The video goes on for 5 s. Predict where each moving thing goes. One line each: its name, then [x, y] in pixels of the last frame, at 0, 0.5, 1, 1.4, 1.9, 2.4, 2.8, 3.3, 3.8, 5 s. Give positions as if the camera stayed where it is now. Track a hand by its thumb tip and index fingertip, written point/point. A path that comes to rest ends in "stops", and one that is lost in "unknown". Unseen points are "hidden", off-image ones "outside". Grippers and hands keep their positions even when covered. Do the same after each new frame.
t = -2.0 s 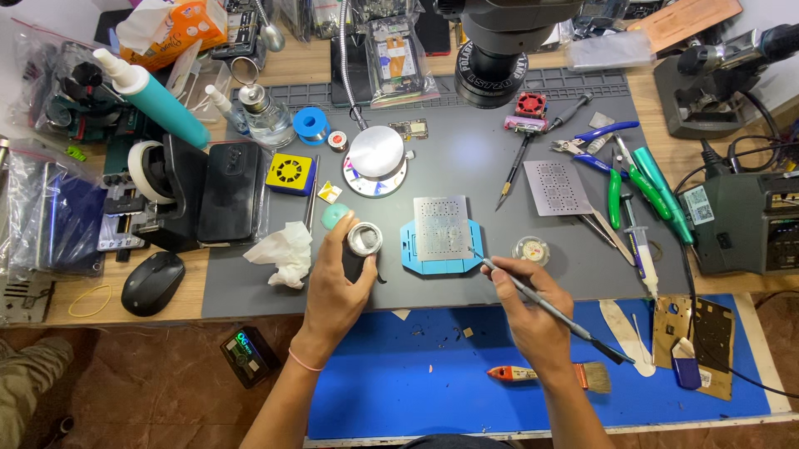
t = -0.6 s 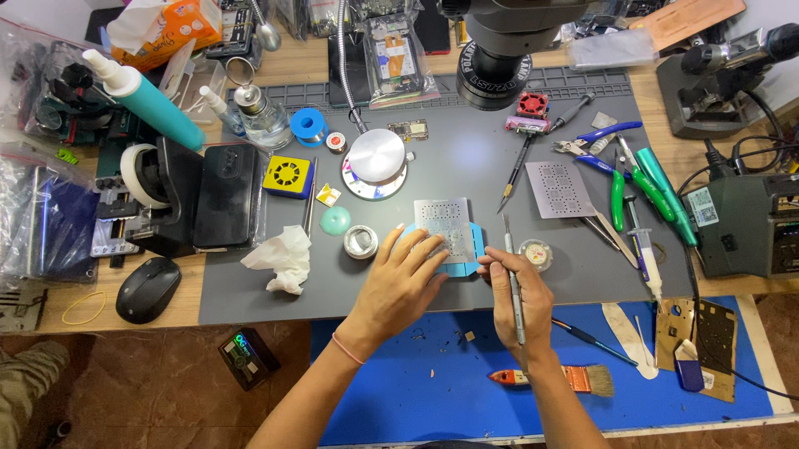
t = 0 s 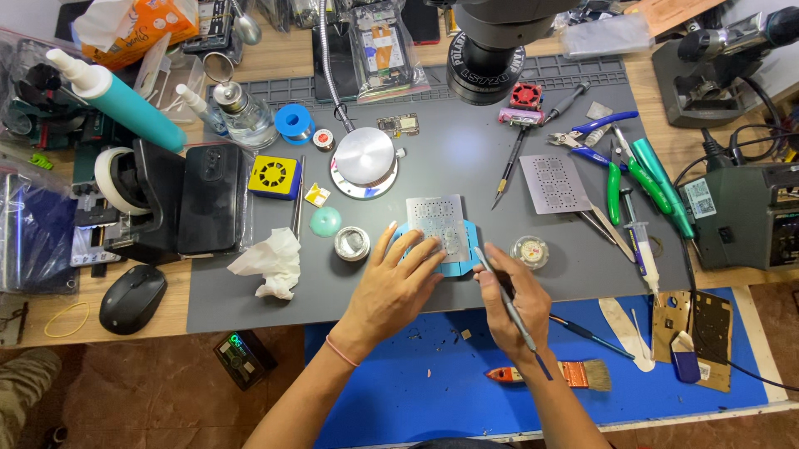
metal spatula tool: [513, 312] [481, 319] [474, 320] [467, 322] [465, 324] [499, 322] [513, 304] [486, 320] [478, 314] [470, 321]
right hand: [487, 271]/[488, 246] [462, 285]/[463, 269] [456, 284]/[457, 269] [453, 285]/[454, 271] [453, 288]/[454, 276] [469, 283]/[465, 267] [484, 268]/[472, 259] [462, 276]/[459, 264] [456, 271]/[453, 265] [453, 289]/[452, 272]

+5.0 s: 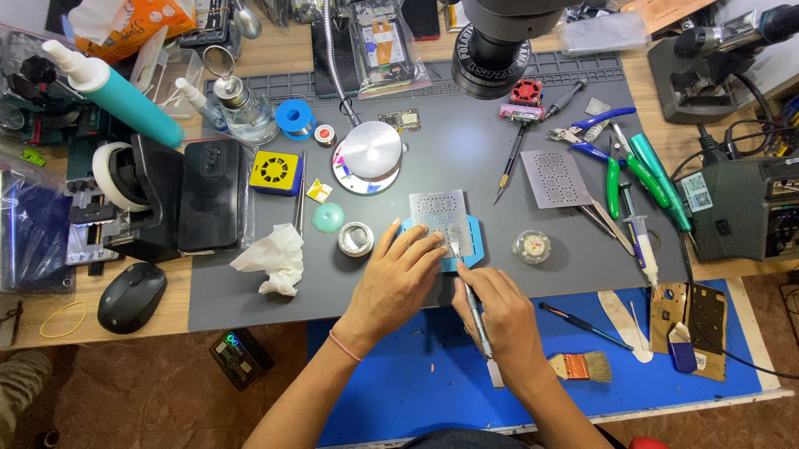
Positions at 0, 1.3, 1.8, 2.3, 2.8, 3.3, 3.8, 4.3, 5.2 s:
metal spatula tool: [476, 314] [486, 310] [490, 311] [489, 310] [492, 312] [474, 311] [490, 319] [487, 305] [489, 307]
right hand: [458, 283]/[457, 266] [459, 271]/[458, 261] [466, 269]/[460, 264] [464, 269]/[458, 264] [464, 268]/[459, 261] [459, 278]/[458, 262] [469, 277]/[464, 264] [464, 264]/[459, 258] [464, 266]/[458, 263]

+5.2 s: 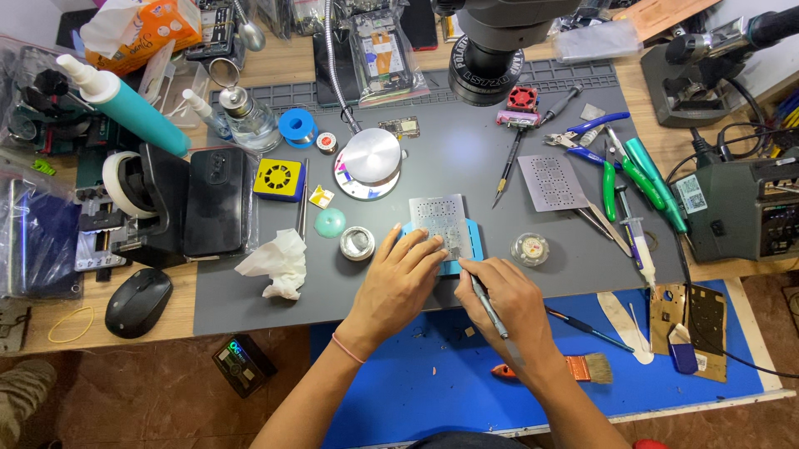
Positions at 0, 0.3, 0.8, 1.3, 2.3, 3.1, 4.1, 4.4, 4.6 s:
metal spatula tool: [488, 308] [488, 308] [483, 319] [477, 325] [492, 321] [476, 325] [487, 320] stops
right hand: [462, 268]/[457, 265] [465, 269]/[458, 264] [461, 278]/[458, 272] [462, 289]/[459, 275] [468, 289]/[468, 266] [460, 292]/[458, 272] [463, 278]/[457, 268] stops

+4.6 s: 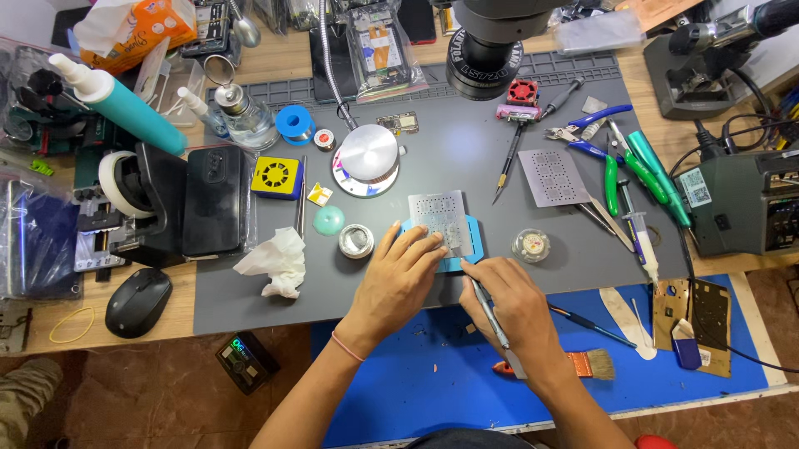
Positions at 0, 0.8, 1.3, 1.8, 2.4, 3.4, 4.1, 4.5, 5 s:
metal spatula tool: [491, 317] [482, 327] [488, 312] [485, 307] [473, 314] [475, 318] [486, 322] [488, 313] [492, 316]

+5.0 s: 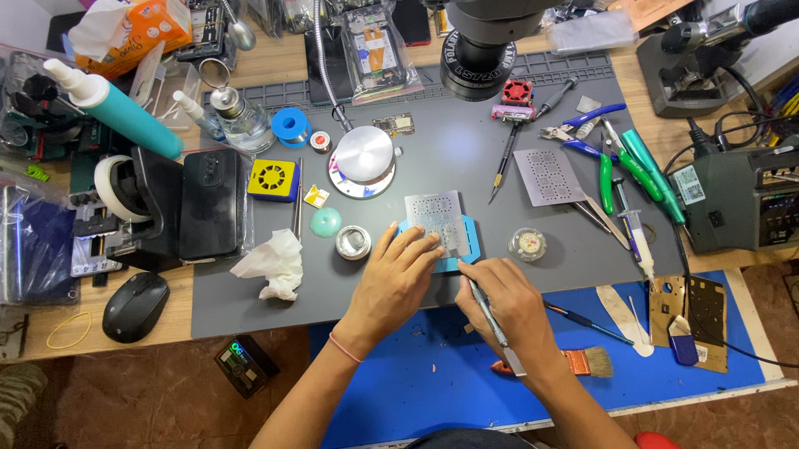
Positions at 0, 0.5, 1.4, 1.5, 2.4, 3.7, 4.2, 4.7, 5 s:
metal spatula tool: [489, 316] [482, 306] [487, 311] [497, 315] [477, 322] [475, 318] [481, 317] [512, 298] [511, 291]
right hand: [464, 272]/[455, 264] [460, 267]/[452, 259] [462, 272]/[454, 264] [469, 280]/[463, 263] [459, 290]/[455, 266] [458, 289]/[453, 266] [464, 283]/[457, 262] [470, 262]/[465, 254] [467, 258]/[467, 252]

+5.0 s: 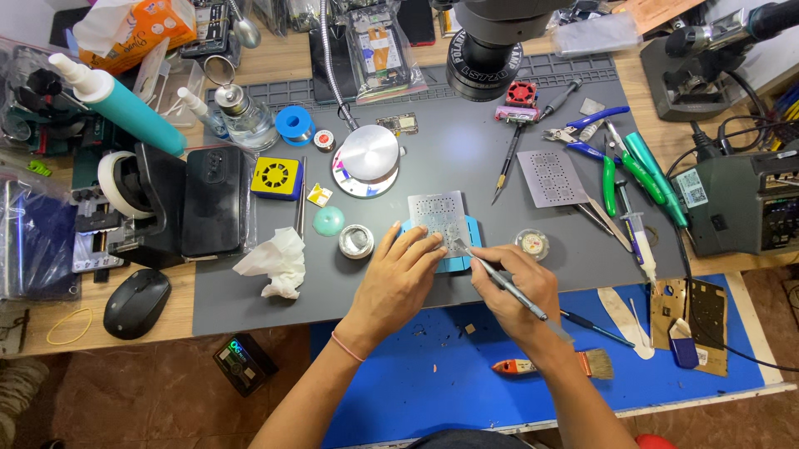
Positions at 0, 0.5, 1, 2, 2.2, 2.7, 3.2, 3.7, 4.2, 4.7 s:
metal spatula tool: [514, 292] [510, 295] [507, 295] [496, 309] [494, 310] [492, 306] [493, 309] [492, 305] [494, 304] [532, 295]
right hand: [471, 259]/[470, 252] [467, 263]/[466, 262] [464, 262]/[464, 259] [464, 271]/[460, 269] [462, 269]/[458, 269] [461, 268]/[457, 266] [462, 269]/[460, 270] [461, 265]/[459, 265] [463, 264]/[459, 264] [492, 259]/[488, 246]

